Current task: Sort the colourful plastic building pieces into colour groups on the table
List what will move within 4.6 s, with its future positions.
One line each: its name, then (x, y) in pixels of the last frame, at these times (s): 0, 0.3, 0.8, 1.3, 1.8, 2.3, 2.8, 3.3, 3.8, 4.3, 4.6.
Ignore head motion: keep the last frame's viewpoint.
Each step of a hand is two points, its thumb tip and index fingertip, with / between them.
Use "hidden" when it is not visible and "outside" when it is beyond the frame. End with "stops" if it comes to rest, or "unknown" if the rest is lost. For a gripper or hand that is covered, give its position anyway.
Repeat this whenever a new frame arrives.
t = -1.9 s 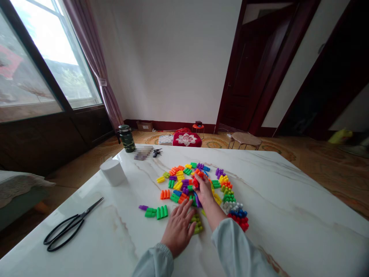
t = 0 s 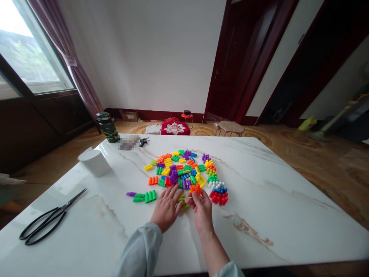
orange three-peg building piece: (196, 189) (205, 204) (222, 208) (222, 208) (193, 188) hidden hidden hidden hidden hidden hidden
right hand: (193, 192)/(195, 190) (203, 207)/(204, 206) (226, 212)/(222, 205) (226, 212)/(222, 206) (193, 191)/(194, 188) (202, 167)/(194, 162) (196, 167)/(194, 166) (194, 168)/(192, 166) (175, 184)/(173, 179) (171, 178)/(171, 173) (156, 186)/(157, 179)

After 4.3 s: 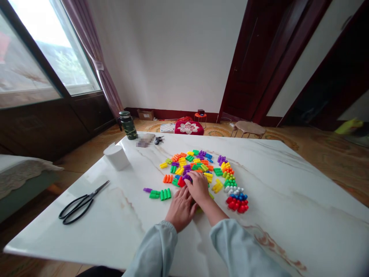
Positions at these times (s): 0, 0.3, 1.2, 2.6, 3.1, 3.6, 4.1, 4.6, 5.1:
red building piece: (181, 182) (178, 186) (173, 189) (173, 189) (173, 189) (173, 189) (173, 189) (174, 188) (199, 217)
left hand: (197, 204)/(199, 191) (196, 206)/(197, 197) (196, 204)/(197, 193) (200, 213)/(200, 198) (201, 208)/(197, 190) (189, 199)/(194, 189) (167, 179)/(174, 175) (174, 189)/(174, 187) (200, 211)/(201, 213)
right hand: (186, 179)/(186, 173) (171, 185)/(172, 178) (186, 177)/(190, 169) (209, 214)/(205, 206) (208, 213)/(205, 208) (209, 213)/(204, 208) (209, 214)/(204, 208) (209, 214)/(204, 208) (202, 220)/(200, 209)

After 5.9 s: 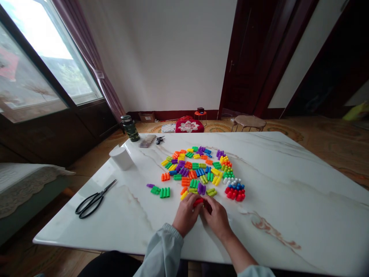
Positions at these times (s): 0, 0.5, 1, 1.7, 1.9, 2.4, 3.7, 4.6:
red building piece: (198, 202) (199, 202) (197, 202) hidden hidden hidden (174, 192) (174, 192)
left hand: (201, 203)/(204, 200) (201, 204)/(205, 200) (200, 203)/(204, 199) (190, 181)/(189, 170) (188, 179)/(188, 172) (187, 180)/(187, 167) (197, 210)/(193, 189) (197, 210)/(192, 189)
right hand: (204, 205)/(200, 199) (203, 205)/(202, 202) (204, 206)/(200, 199) (203, 206)/(200, 201) (203, 207)/(200, 201) (204, 207)/(200, 201) (208, 186)/(206, 180) (201, 193)/(202, 184)

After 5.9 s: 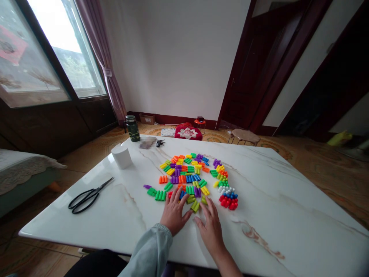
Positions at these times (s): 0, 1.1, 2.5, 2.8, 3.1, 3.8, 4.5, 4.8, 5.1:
blue building piece: (182, 195) (188, 186) (186, 189) stops
left hand: (189, 210)/(189, 195) (189, 193)/(194, 187) (193, 207)/(189, 193) (193, 207)/(189, 192) (193, 207)/(189, 192) (192, 208)/(189, 192) (192, 208)/(190, 192) (192, 206)/(190, 193) (185, 200)/(190, 192)
right hand: (199, 214)/(199, 201) (198, 216)/(196, 201) (202, 211)/(197, 197) (202, 210)/(197, 197) (202, 210)/(197, 197) (202, 210)/(197, 197) (201, 210)/(197, 197) (200, 206)/(194, 194) (198, 205)/(194, 194)

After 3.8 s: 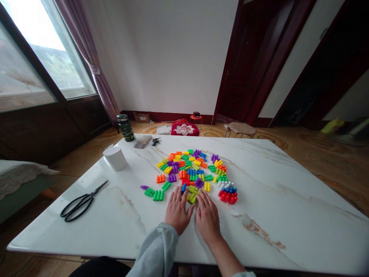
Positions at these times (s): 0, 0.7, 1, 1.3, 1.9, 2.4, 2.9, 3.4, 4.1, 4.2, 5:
left hand: (192, 205)/(188, 190) (192, 205)/(188, 190) (191, 204)/(189, 191) (184, 198)/(189, 190) (182, 195)/(187, 189) (182, 195)/(187, 188) (182, 195)/(187, 188) (181, 194)/(188, 190) (182, 195)/(187, 191) stops

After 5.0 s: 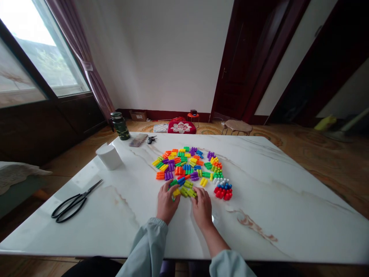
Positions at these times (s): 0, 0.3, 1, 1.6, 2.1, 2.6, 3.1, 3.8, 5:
lime green three-peg building piece: (184, 192) (187, 191) (191, 184) (189, 186) (190, 185) hidden hidden hidden hidden
orange three-peg building piece: hidden hidden (180, 171) (180, 171) (180, 171) (180, 171) (180, 171) (179, 172) (195, 181)
left hand: (177, 194)/(179, 186) (181, 196)/(182, 188) (170, 187)/(174, 183) (175, 189)/(175, 184) (185, 200)/(185, 185) (182, 199)/(183, 184) stops
right hand: (195, 197)/(192, 188) (197, 193)/(192, 191) (202, 192)/(200, 188) (199, 193)/(198, 187) (196, 196)/(197, 186) (184, 182)/(185, 174) (188, 185)/(187, 185) (181, 170)/(176, 170) (186, 184)/(184, 185)

